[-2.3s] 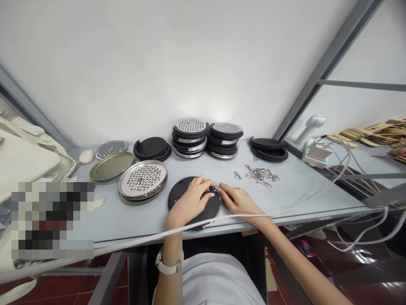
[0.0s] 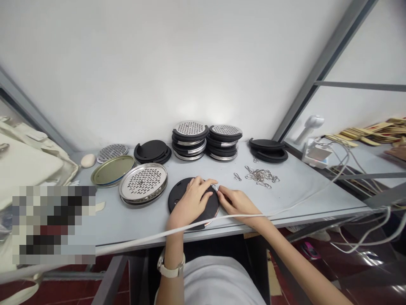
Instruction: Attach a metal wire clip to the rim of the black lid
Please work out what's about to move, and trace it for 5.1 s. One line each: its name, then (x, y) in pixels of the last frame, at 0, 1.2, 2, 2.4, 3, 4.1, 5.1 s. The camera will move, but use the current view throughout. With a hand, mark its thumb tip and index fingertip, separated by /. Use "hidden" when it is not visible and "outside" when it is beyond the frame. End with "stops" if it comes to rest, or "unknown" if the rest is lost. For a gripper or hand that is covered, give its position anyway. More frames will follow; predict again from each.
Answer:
left hand: (210, 192)/(219, 184) (211, 192)/(217, 187) (212, 194)/(219, 189) (211, 194)/(219, 189) (212, 195)/(219, 192) (213, 194)/(219, 194) (213, 193)/(219, 189)
right hand: (219, 194)/(220, 200) (219, 192)/(218, 197) (220, 195)/(221, 202) (219, 195)/(221, 202) (220, 196)/(222, 203) (224, 194)/(231, 203) (219, 195)/(222, 203)

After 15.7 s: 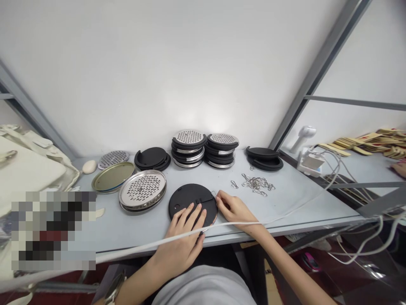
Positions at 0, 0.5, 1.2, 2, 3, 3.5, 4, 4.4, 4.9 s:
right hand: (217, 198)/(220, 205) (217, 202)/(223, 208) (217, 201)/(223, 208) (219, 201)/(223, 209) (220, 203)/(223, 209) (217, 199)/(222, 207) (221, 195)/(220, 197) (219, 197)/(214, 196) (220, 203)/(214, 193)

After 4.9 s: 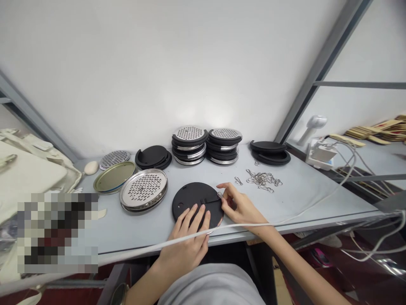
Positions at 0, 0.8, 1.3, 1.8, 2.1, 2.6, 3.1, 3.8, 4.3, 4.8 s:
metal wire clip: (221, 195) (219, 192) (216, 182) stops
left hand: (206, 235)/(211, 214) (206, 232)/(211, 210) (211, 218)/(211, 197) (209, 216)/(209, 197) (212, 218)/(208, 200) (206, 216)/(207, 198) stops
right hand: (224, 201)/(217, 191) (224, 192)/(225, 196) (219, 182)/(220, 187) (214, 182)/(214, 185) (215, 183)/(212, 182) (213, 185)/(210, 184) (216, 183)/(212, 185) (214, 183)/(210, 182) (213, 187)/(210, 183) (215, 184)/(210, 185)

